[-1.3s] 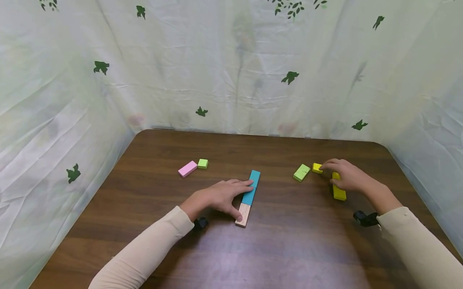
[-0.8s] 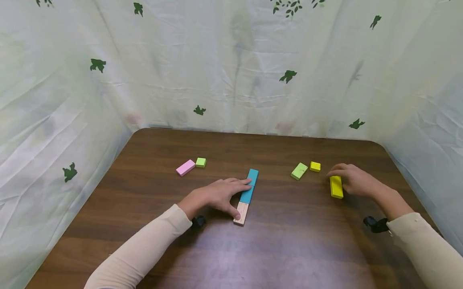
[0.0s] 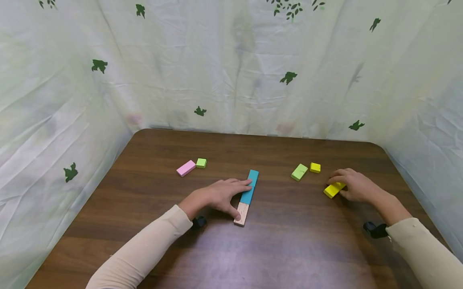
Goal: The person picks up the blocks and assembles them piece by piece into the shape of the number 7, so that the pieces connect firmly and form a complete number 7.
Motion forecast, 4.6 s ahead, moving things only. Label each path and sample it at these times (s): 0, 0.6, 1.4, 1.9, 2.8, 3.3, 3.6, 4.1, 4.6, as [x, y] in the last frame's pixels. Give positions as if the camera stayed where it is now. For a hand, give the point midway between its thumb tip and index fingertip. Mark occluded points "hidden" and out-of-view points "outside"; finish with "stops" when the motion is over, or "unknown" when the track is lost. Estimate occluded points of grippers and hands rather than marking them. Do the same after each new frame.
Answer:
long yellow block: [335, 189] [338, 183] [304, 164] [290, 161] [270, 162] [261, 164] [258, 164] stops
right hand: [328, 186] [330, 183] [298, 165] [283, 160] [262, 160] [253, 161] stops

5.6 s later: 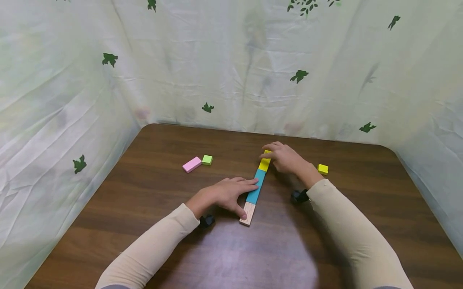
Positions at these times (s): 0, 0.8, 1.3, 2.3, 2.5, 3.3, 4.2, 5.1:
small yellow square block: [323, 169] [323, 169] [323, 169] [323, 169] [323, 169] [323, 168] [316, 158] [292, 145]
right hand: [260, 158] [315, 166] [312, 169] [317, 169] [317, 168] [316, 167] [309, 158] [285, 145]

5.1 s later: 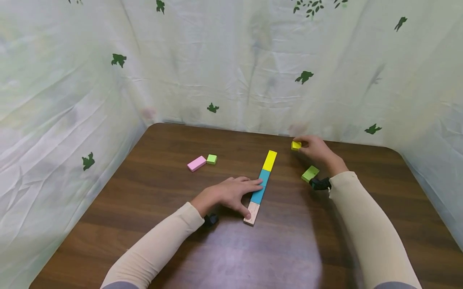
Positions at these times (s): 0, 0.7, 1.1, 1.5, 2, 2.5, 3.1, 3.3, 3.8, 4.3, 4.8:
small yellow square block: [297, 145] [281, 147] [279, 148] [276, 147] stops
right hand: [290, 145] [275, 146] [274, 146] [272, 146] [269, 146] [268, 146] [270, 144] [275, 143] [292, 148] [309, 163] [305, 167]

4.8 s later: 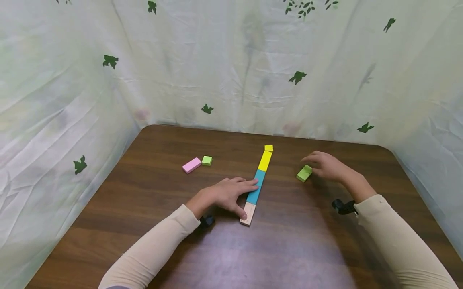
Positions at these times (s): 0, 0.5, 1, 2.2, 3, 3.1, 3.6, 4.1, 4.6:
light green rectangular block: [305, 173] [305, 174] [304, 174] [304, 174] [301, 171] [301, 170] [289, 159] [267, 147] [254, 146]
right hand: [299, 166] [297, 172] [295, 173] [296, 173] [293, 171] [293, 170] [281, 160] [259, 148] [248, 146]

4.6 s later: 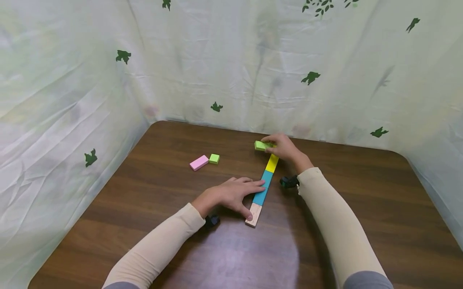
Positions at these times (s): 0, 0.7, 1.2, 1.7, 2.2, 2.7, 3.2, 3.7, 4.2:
right hand: [257, 146] [255, 147] [258, 148] [260, 147] [261, 147] [261, 147] [270, 146] [269, 146] [265, 143]

